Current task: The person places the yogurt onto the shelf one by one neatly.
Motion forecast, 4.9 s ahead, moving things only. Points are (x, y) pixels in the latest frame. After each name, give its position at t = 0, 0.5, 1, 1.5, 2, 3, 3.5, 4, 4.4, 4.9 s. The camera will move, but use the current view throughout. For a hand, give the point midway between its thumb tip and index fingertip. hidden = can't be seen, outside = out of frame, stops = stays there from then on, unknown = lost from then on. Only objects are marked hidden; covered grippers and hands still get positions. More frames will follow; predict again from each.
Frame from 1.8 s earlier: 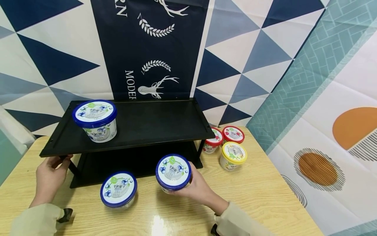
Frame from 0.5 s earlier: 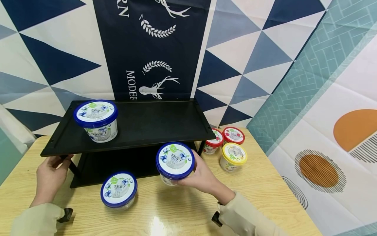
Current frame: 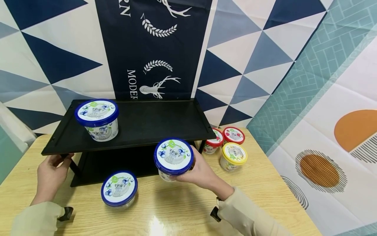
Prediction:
yogurt tub with blue lid: (174, 159) (173, 153) (172, 145) (171, 139) (173, 131) (167, 125) (164, 123) (160, 122) (159, 121) (156, 119)
right hand: (181, 159) (181, 153) (181, 145) (180, 139) (182, 130) (176, 124) (172, 122) (169, 121) (167, 119) (165, 117)

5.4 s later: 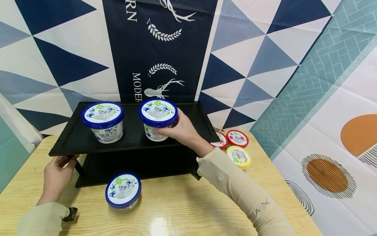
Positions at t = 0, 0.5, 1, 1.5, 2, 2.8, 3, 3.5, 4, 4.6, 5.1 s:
yogurt tub with blue lid: (159, 120) (157, 118) (155, 118) (154, 118) (153, 118) (150, 118) (149, 118) (148, 118) (147, 119) stops

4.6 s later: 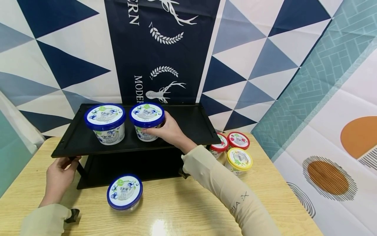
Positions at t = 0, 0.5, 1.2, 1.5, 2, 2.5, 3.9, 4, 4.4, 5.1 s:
right hand: (155, 120) (154, 120) (154, 120) (154, 120) (154, 121) (154, 121) (165, 122) (167, 122) (176, 122) (180, 129)

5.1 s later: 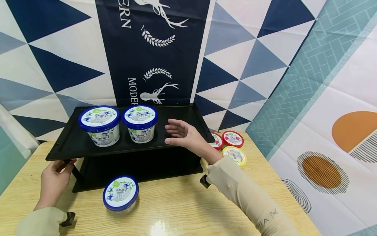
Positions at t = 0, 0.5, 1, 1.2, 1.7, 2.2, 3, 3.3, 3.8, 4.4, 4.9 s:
right hand: (173, 129) (170, 136) (167, 145) (166, 150) (162, 159) (155, 170) (146, 182) (142, 184) (139, 189) (136, 190) (132, 192)

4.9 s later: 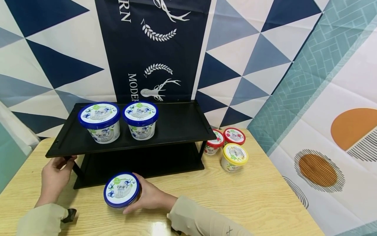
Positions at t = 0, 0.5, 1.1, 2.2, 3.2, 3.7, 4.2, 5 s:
yogurt tub with blue lid: (122, 191) (122, 192) (122, 191) (130, 185) (148, 168) (160, 157) (169, 150) (175, 140)
right hand: (133, 190) (130, 192) (128, 193) (135, 185) (155, 166) (166, 155) (175, 148) (182, 138)

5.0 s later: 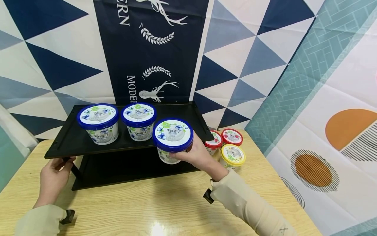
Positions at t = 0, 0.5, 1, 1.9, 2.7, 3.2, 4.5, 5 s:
yogurt tub with blue lid: (173, 140) (177, 132) (180, 125) (179, 122) (177, 119) (176, 119) (173, 119) hidden
right hand: (180, 138) (184, 130) (187, 123) (187, 119) (184, 116) (183, 116) (181, 115) unknown

